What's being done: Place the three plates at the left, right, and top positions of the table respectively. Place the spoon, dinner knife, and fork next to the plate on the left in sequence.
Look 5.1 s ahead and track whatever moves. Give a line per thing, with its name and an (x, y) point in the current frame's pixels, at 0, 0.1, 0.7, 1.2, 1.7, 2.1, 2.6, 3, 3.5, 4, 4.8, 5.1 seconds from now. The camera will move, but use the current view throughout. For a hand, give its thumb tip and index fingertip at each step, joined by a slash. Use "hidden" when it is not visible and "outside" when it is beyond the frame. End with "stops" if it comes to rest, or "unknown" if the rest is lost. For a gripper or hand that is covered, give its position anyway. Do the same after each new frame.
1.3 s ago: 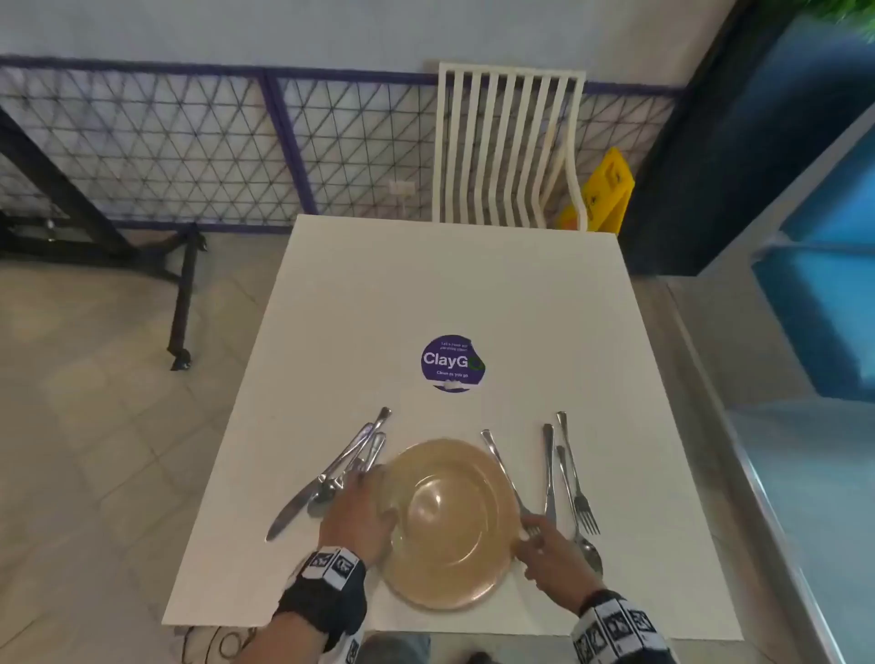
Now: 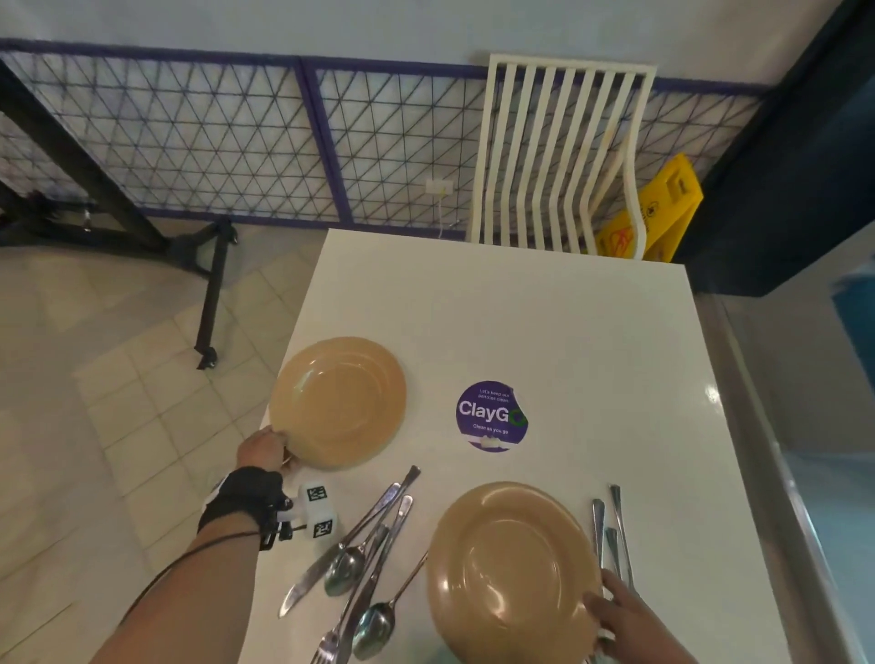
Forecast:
tan plate: (514, 575) (519, 570) (521, 545) (575, 504) (543, 333) (511, 291) stops
tan plate: hidden hidden hidden (582, 505) (657, 474) (674, 459) (662, 444) (667, 446) (676, 459) stops
left hand: (284, 443)/(291, 429) (282, 443)/(288, 431) (439, 520)/(438, 504) (497, 472)/(503, 446) (496, 339)/(491, 326) (473, 310)/(469, 307) (483, 324)/(488, 322) (496, 440)/(502, 444) (445, 562)/(458, 558) unknown
right hand: (575, 601)/(568, 575) (574, 604)/(571, 576) (579, 590)/(572, 557) (650, 541)/(628, 510) (715, 501)/(700, 484) (734, 478)/(720, 474) (722, 467)/(709, 462) (722, 475)/(714, 472) (734, 509)/(727, 517) unknown

